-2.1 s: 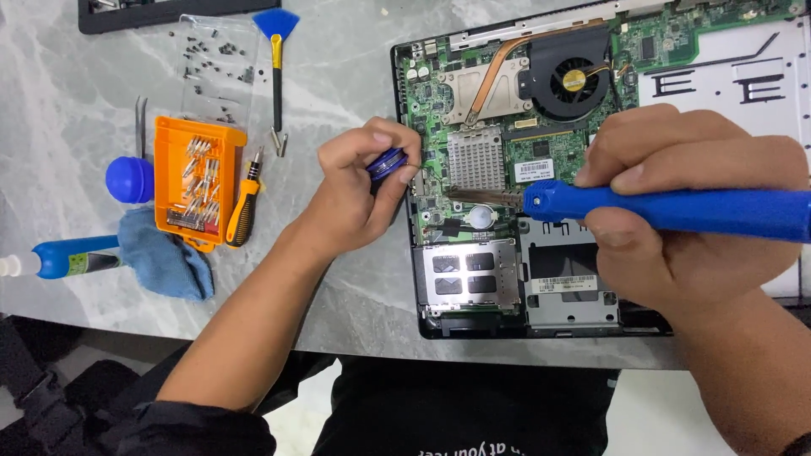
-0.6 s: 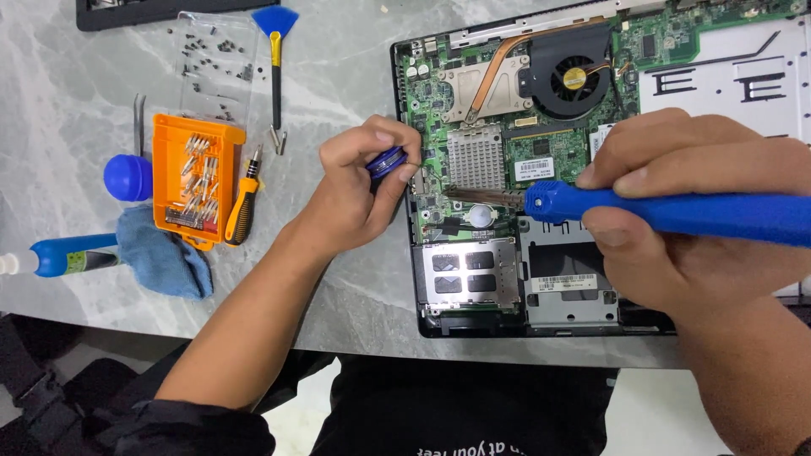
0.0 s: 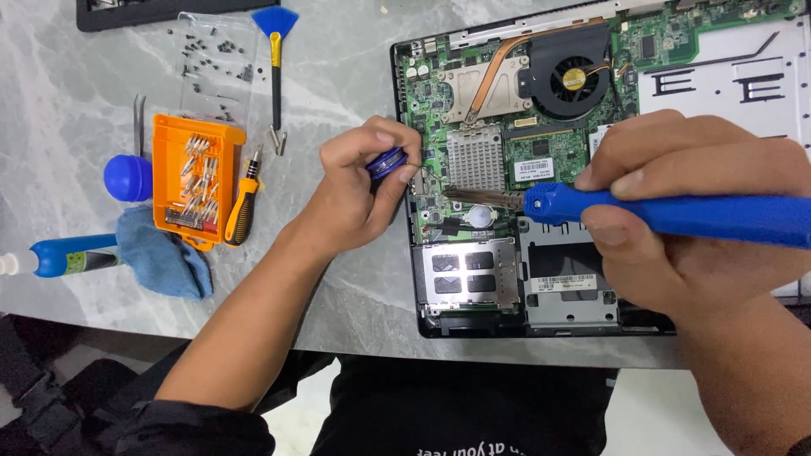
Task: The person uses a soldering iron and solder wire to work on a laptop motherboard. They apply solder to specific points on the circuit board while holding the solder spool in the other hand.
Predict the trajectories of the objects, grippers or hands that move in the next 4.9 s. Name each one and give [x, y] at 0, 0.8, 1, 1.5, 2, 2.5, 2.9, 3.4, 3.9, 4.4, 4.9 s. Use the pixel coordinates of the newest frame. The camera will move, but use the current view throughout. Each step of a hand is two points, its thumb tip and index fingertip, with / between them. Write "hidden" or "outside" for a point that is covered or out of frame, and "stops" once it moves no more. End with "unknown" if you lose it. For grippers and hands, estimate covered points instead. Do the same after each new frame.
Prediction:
blue soldering iron: [621, 209] [630, 201] [628, 197] [623, 200] [624, 199] [622, 201] [622, 199] [621, 192] [626, 182] [626, 197] [628, 191]
right hand: [592, 209]/[636, 173] [625, 190]/[662, 167] [625, 189]/[654, 163] [604, 201]/[641, 171] [608, 197]/[645, 167] [606, 198]/[648, 167] [602, 196]/[643, 164] [602, 223]/[619, 173] [601, 208]/[641, 147] [592, 244]/[626, 194] [620, 220]/[629, 169]

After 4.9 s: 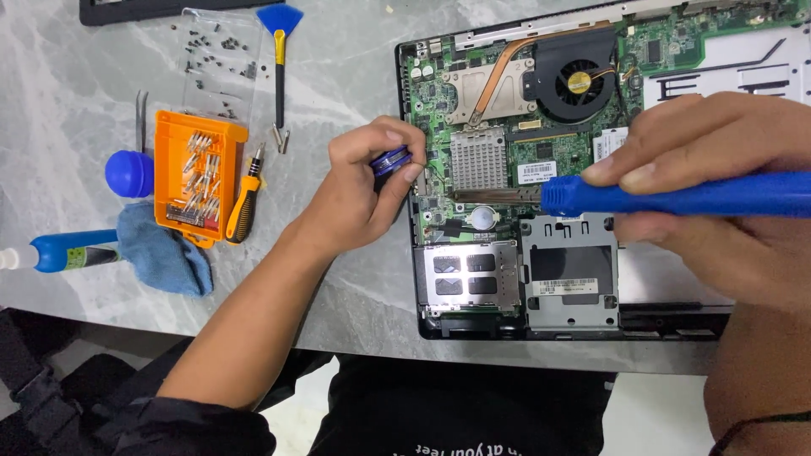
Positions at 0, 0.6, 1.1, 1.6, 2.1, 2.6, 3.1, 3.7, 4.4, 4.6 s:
blue soldering iron: [634, 196] [634, 203] [633, 199] [634, 201] [633, 201] [637, 170] [636, 186] [633, 208] [633, 196] [632, 200]
right hand: [625, 225]/[636, 174] [606, 231]/[650, 164] [619, 209]/[652, 170] [622, 212]/[655, 173] [617, 211]/[657, 173] [617, 162]/[671, 127] [611, 187]/[656, 151] [602, 217]/[653, 173] [600, 217]/[623, 148] [588, 233]/[644, 175]

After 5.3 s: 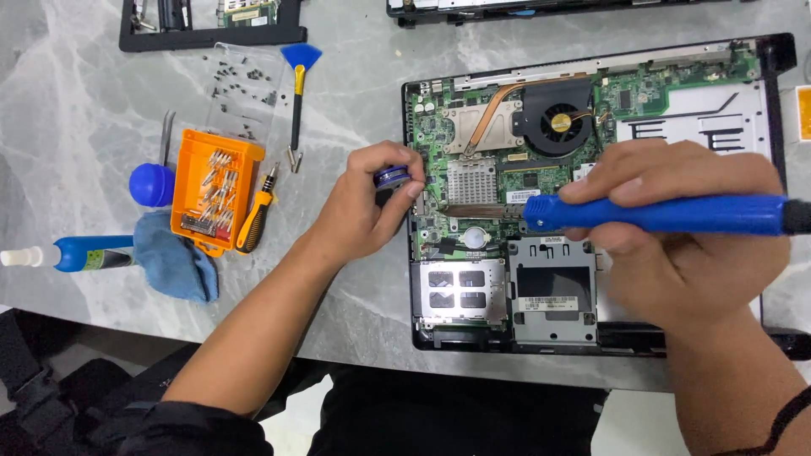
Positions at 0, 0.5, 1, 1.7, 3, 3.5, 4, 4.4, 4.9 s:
blue soldering iron: [612, 214] [597, 223] [595, 225] [595, 224] [597, 227] [597, 225] [596, 226] [596, 225] [596, 210]
right hand: [591, 234]/[629, 186] [577, 235]/[608, 198] [572, 237]/[604, 199] [574, 234]/[612, 201] [573, 239]/[614, 202] [578, 237]/[621, 199] [576, 239]/[611, 201] [577, 236]/[612, 198] [582, 222]/[620, 181]

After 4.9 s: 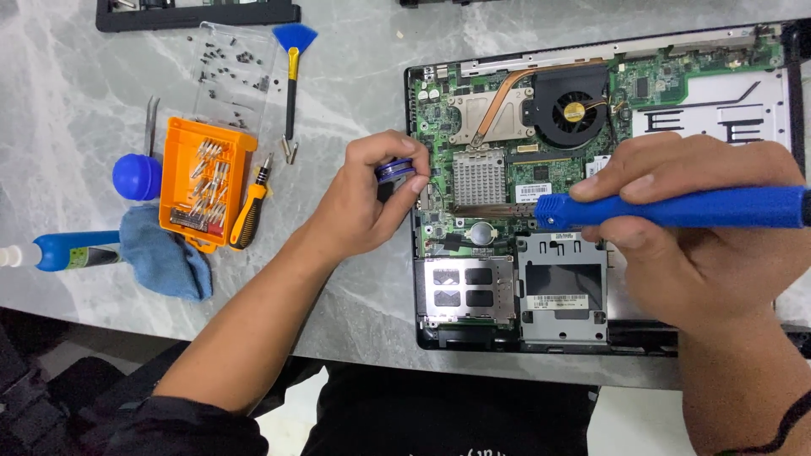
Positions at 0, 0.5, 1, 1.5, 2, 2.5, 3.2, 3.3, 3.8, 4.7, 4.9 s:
blue soldering iron: [621, 210] [624, 197] [627, 181] [628, 189] [630, 191] [627, 196] [629, 197] [630, 197] [628, 199] [626, 205] [621, 215]
right hand: [605, 223]/[648, 180] [619, 203]/[653, 165] [645, 187]/[649, 151] [667, 178]/[644, 157] [664, 181]/[659, 156] [655, 183]/[647, 164] [664, 185]/[658, 161] [666, 182]/[654, 164] [663, 188]/[652, 162] [652, 192]/[641, 178] [645, 209]/[635, 190]

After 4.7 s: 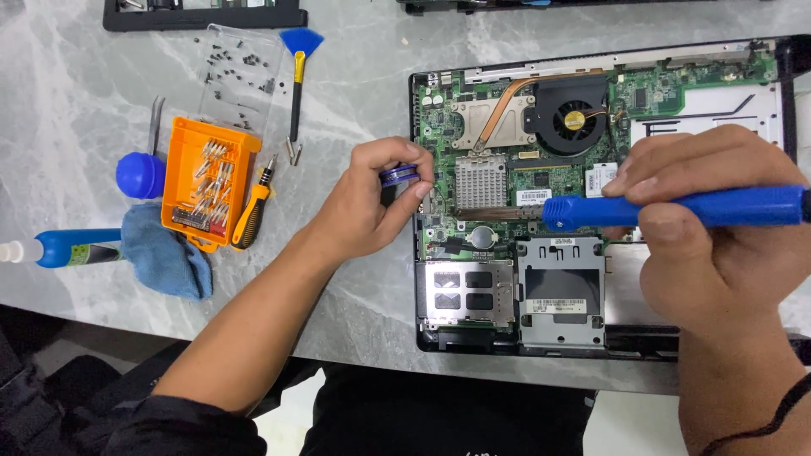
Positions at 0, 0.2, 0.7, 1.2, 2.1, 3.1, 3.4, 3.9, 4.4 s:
blue soldering iron: [626, 212] [621, 221] [604, 241] [573, 279] [498, 363] [549, 409] [556, 431] [592, 393] [562, 419]
blue solder wire spool: [399, 176] [400, 176] [399, 176] [407, 175] [415, 169] [365, 153] stops
left hand: [424, 184]/[412, 156] [425, 184]/[412, 156] [423, 184]/[413, 155] [421, 186]/[415, 164] [416, 191]/[420, 160] [309, 409]/[282, 428] [296, 261]/[250, 259] [275, 237]/[249, 243] [254, 256]/[226, 275]
right hand: [652, 199]/[641, 186] [644, 215]/[634, 197] [613, 251]/[606, 221] [577, 294]/[579, 270] [502, 422]/[520, 393] outside/[589, 451] outside/[590, 452] outside/[631, 429] outside/[612, 449]

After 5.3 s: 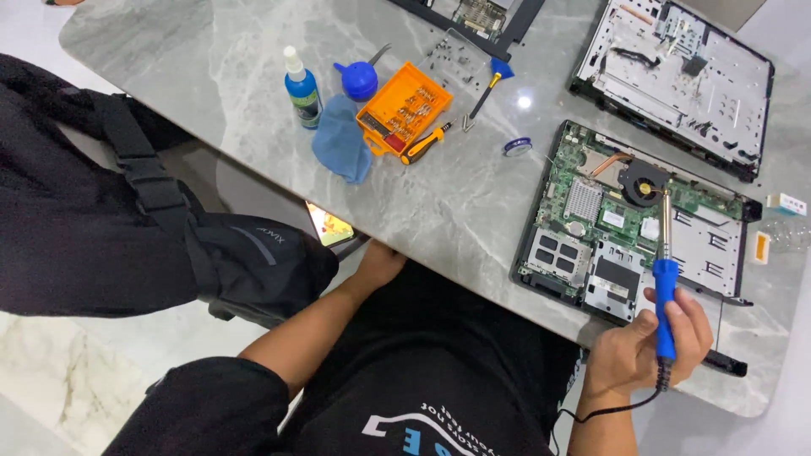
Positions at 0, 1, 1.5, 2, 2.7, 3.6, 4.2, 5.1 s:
blue soldering iron: [665, 284] [673, 279] [675, 282] [683, 281] [686, 280] [748, 271] [766, 272] [784, 271]
blue solder wire spool: [517, 147] [517, 147] [517, 147] [517, 147] [517, 147] [517, 147] [517, 147] [483, 163]
left hand: [421, 256]/[401, 219] [454, 325]/[478, 305] [394, 253]/[357, 245] [398, 241]/[346, 229] [418, 253]/[379, 229] [446, 329]/[447, 330] [530, 159]/[533, 114] [486, 172]/[495, 154]
right hand: [653, 317]/[672, 307] [658, 310]/[677, 303] [666, 315]/[684, 310] [675, 316]/[691, 312] [680, 317]/[697, 313] [774, 309]/[785, 306] outside outside

